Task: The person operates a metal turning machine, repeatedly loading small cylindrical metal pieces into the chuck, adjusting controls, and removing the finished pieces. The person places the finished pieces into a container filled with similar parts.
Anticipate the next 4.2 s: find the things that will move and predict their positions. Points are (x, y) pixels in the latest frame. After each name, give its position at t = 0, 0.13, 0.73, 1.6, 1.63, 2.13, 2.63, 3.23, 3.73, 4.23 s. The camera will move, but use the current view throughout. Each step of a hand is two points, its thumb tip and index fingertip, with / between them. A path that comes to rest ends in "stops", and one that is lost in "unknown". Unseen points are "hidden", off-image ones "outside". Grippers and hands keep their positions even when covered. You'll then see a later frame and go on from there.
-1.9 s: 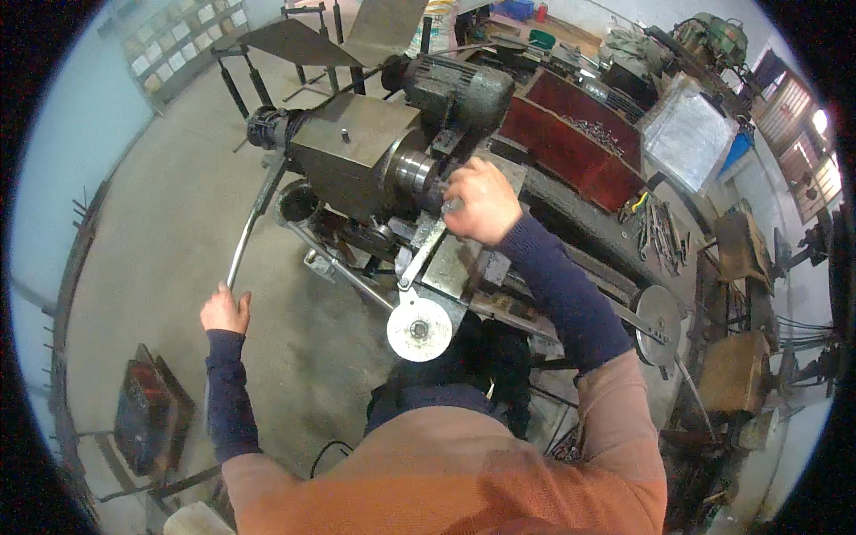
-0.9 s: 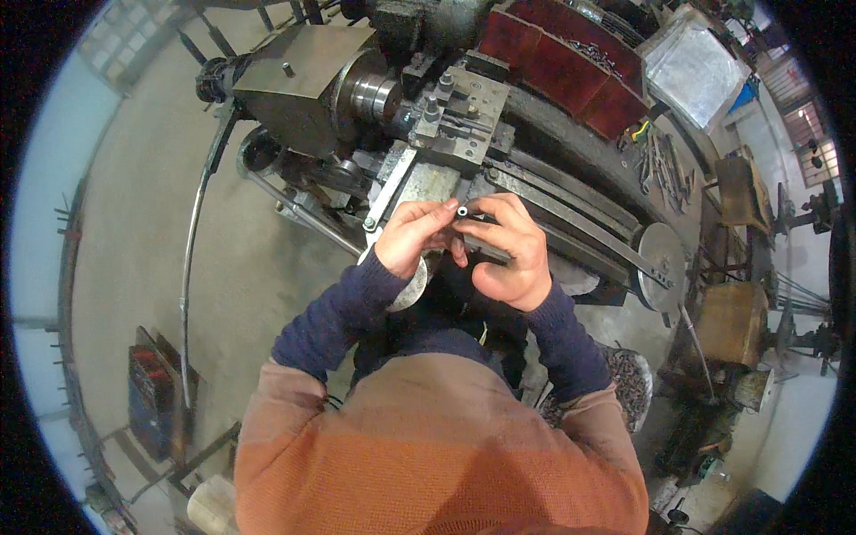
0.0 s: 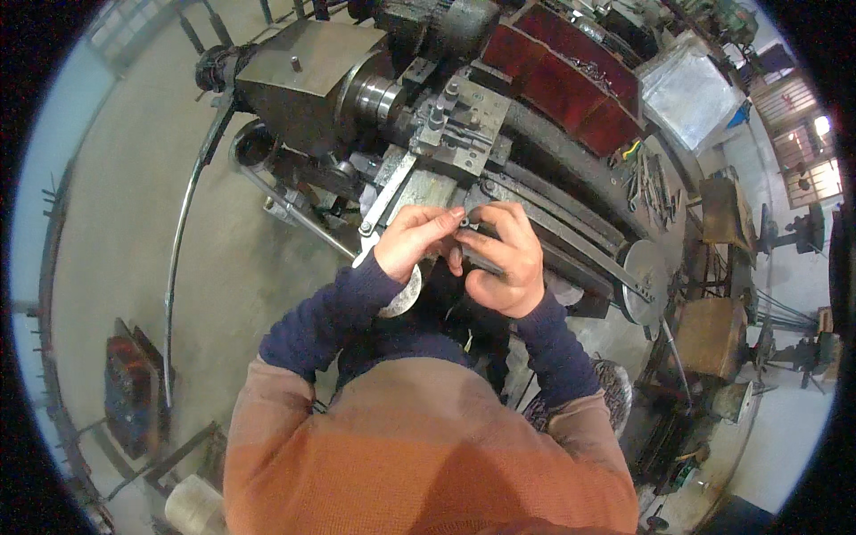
long curved steel lever: (181, 227) (181, 227) (181, 227) (181, 227) (181, 227) (181, 227) (181, 218) (140, 214) (145, 204) (145, 204)
small cylindrical metal piece: hidden hidden hidden (430, 200) (437, 209) (424, 211) (404, 112) (412, 121) hidden hidden
left hand: (456, 210)/(464, 238) (459, 216)/(465, 238) (317, 132)/(317, 127) (423, 209)/(427, 191) (424, 216)/(428, 200) (396, 225)/(405, 208) (183, 256)/(170, 253) (134, 236)/(134, 234) (228, 198)/(222, 193) (257, 209)/(252, 200)
right hand: (472, 260)/(467, 231) (473, 261)/(467, 229) (613, 124)/(616, 82) (483, 264)/(459, 223) (477, 265)/(452, 227) (450, 236)/(432, 225) (417, 129)/(421, 116) (421, 132)/(414, 119) (441, 138)/(429, 114) (653, 285)/(657, 268)

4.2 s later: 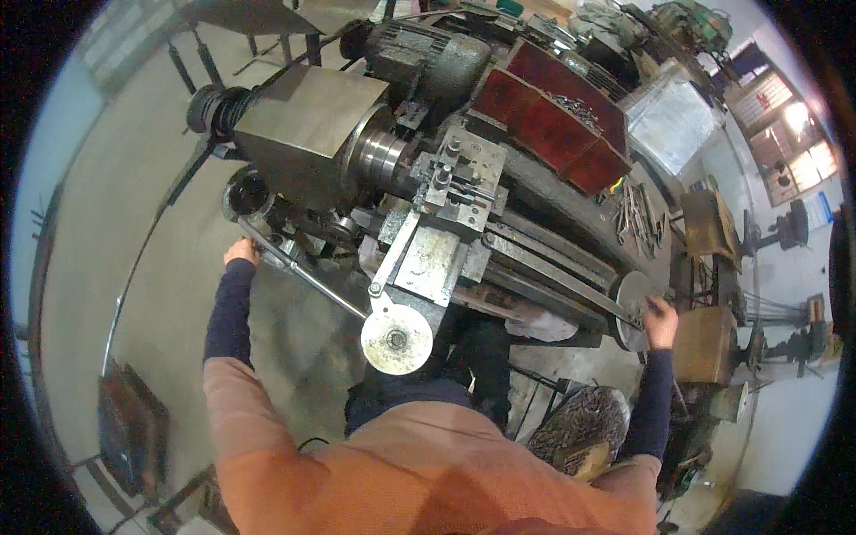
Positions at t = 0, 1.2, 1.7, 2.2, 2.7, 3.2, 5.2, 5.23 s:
left hand: (253, 254)/(247, 244) (266, 221)/(256, 221) (256, 219)/(256, 223) (253, 217)/(254, 223) (276, 246)/(266, 247) (274, 255)/(266, 248) (501, 338)/(510, 356) (502, 338)/(510, 357)
right hand: (645, 313)/(648, 297) (623, 421)/(629, 425) (623, 409)/(633, 407) (659, 374)/(666, 372) (605, 383)/(613, 373) (625, 320)/(631, 303) (526, 387)/(522, 362) (526, 387)/(522, 362)

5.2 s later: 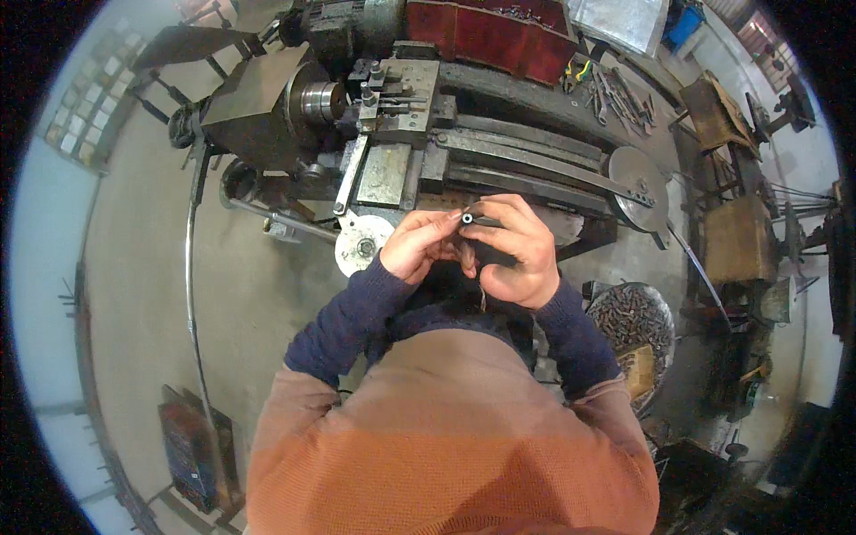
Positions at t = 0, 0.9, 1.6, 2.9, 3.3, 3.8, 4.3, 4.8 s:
feed lever with small pale disc: (365, 247) (365, 247) (365, 247) (340, 257) (323, 258) (304, 271) (314, 266) (323, 262)
feed lever with large gray disc: (638, 190) (638, 190) (638, 190) (627, 193) (622, 191) (621, 192) (617, 217) (619, 205)
left hand: (450, 212)/(470, 233) (460, 217)/(473, 239) (458, 203)/(475, 229) (304, 203)/(292, 197) (294, 208)/(284, 202) (287, 218)/(278, 212) (290, 244)/(278, 232) (294, 237)/(287, 222)
right hand: (495, 261)/(472, 228) (477, 265)/(467, 238) (494, 252)/(473, 220) (675, 219)/(677, 216) (667, 219)/(673, 225) (665, 220)/(667, 224) (671, 234)/(672, 238) (671, 230)/(672, 232)

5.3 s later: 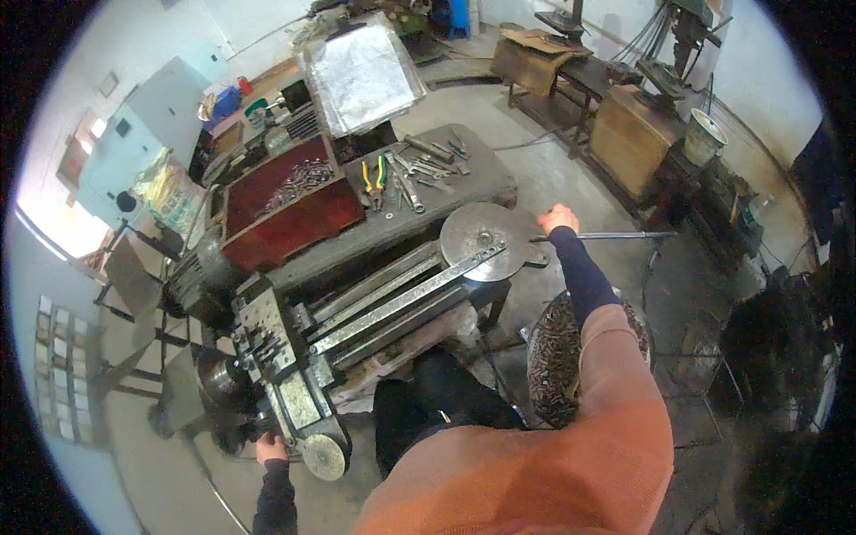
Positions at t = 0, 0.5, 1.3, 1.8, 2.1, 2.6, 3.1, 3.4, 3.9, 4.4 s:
feed lever with small pale disc: (324, 456) (326, 446) (322, 452) (331, 449) (338, 446) (335, 450) (334, 450) (335, 450) (311, 457) (303, 456)
feed lever with large gray disc: (483, 242) (486, 234) (480, 240) (489, 237) (501, 229) (493, 233) (492, 234) (491, 234) (477, 234) (477, 234)
left hand: (276, 439)/(266, 435) (273, 432)/(267, 430) (272, 438)/(265, 434) (268, 437)/(263, 433) (272, 434)/(267, 431) (269, 435)/(266, 432) (269, 437)/(265, 434) (270, 433)/(266, 430) (258, 438)/(254, 433) (253, 435)/(249, 431)
right hand: (541, 219)/(550, 217) (546, 223)/(557, 220) (540, 231)/(551, 226) (544, 226)/(552, 227) (553, 227)/(558, 226) (550, 226)/(557, 226) (548, 230)/(553, 228) (549, 223)/(557, 224) (581, 270)/(579, 261) (616, 372)/(621, 366)

